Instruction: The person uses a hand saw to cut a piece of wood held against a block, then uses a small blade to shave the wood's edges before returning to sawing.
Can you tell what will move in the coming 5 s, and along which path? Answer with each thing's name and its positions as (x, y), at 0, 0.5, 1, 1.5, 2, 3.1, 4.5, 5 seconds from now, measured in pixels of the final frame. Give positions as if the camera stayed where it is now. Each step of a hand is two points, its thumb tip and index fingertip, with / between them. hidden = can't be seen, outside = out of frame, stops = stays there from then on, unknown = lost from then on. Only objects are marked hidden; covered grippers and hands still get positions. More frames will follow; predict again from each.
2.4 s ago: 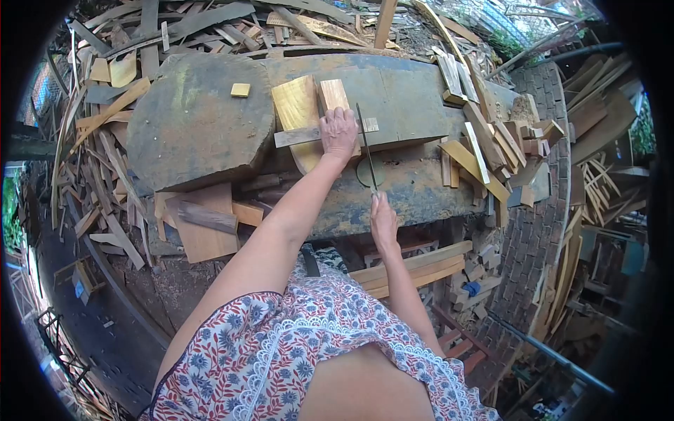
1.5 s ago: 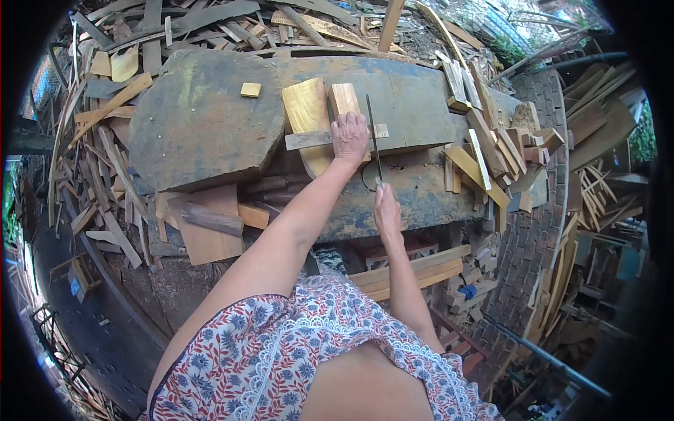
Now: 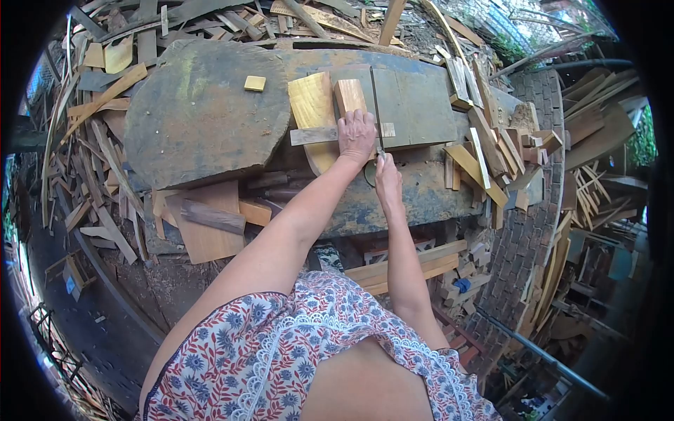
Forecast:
thin-bladed hand saw: (378, 118) (378, 122) (379, 126) (381, 135) (382, 139) (380, 130) (381, 143) (381, 140)
right hand: (381, 157)/(382, 159) (381, 164)/(383, 165) (382, 166)/(383, 170) (382, 175)/(383, 177) (381, 180)/(383, 183) (383, 171)/(384, 174) (382, 185)/(383, 188) (382, 182)/(384, 184)

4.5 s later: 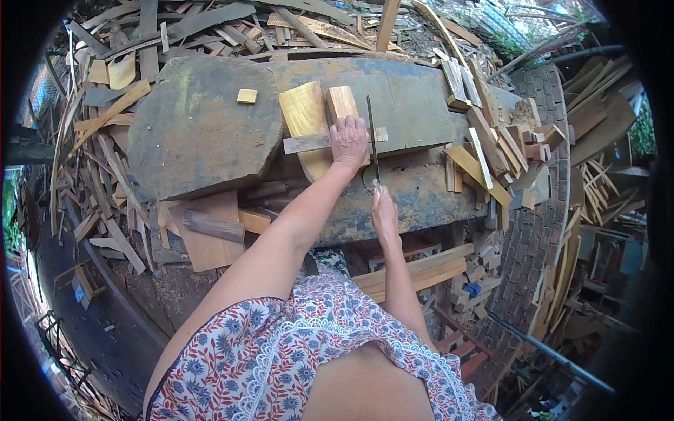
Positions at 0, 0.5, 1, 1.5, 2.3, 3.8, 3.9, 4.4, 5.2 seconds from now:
thin-bladed hand saw: (374, 147) (374, 145) (373, 141) (372, 137) (372, 128) (370, 130) (371, 134) (372, 132) (380, 151)
right hand: (376, 190)/(378, 192) (376, 186)/(379, 189) (375, 182)/(378, 183) (375, 178)/(379, 181) (378, 168)/(381, 170) (380, 166)/(383, 168) (382, 167)/(385, 170) (381, 167)/(383, 168) (386, 187)/(388, 188)

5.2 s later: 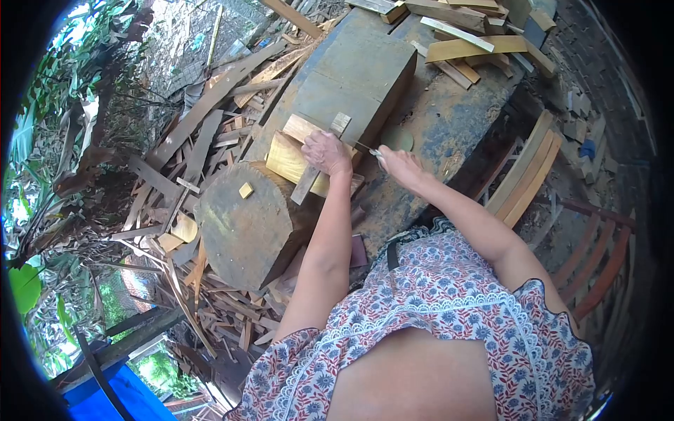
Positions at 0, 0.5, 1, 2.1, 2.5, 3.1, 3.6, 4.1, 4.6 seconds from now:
thin-bladed hand saw: (347, 138) (344, 136) (352, 141) (330, 128) (352, 142) (333, 130) (331, 129) (344, 139) (341, 135)
right hand: (380, 158)/(385, 155) (377, 158)/(383, 156) (384, 164)/(389, 162) (363, 149)/(369, 147) (385, 164)/(390, 162) (368, 152)/(375, 151) (364, 150)/(370, 148) (378, 161)/(384, 158) (376, 158)/(382, 157)

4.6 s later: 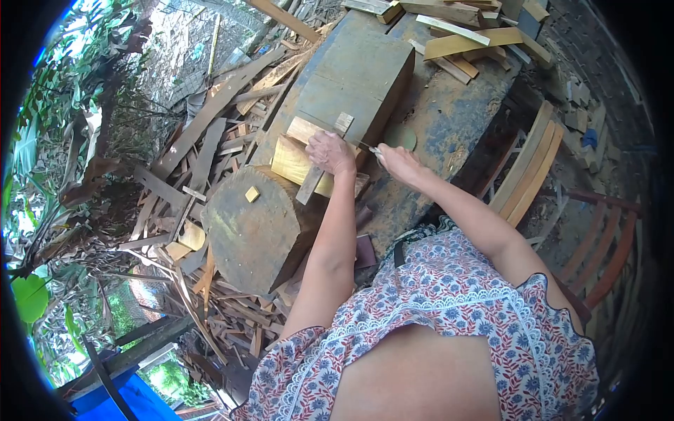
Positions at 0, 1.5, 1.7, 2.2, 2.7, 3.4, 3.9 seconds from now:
thin-bladed hand saw: (344, 135) (338, 133) (333, 129) (334, 130) (334, 129) (360, 144) (355, 142)
right hand: (380, 155)/(386, 154) (373, 153)/(379, 151) (366, 150)/(373, 148) (368, 151)/(376, 151) (369, 152)/(376, 151) (391, 167)/(397, 167) (387, 165)/(393, 164)

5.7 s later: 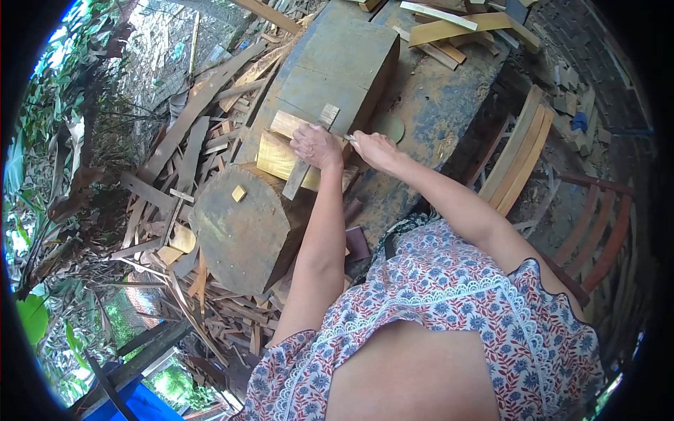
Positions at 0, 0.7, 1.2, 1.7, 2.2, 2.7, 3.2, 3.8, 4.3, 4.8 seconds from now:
thin-bladed hand saw: (321, 122) (342, 133) (340, 131) (339, 129) (329, 125) (340, 130) (345, 133) (330, 123) stops
right hand: (356, 144)/(362, 142) (373, 153)/(380, 153) unknown

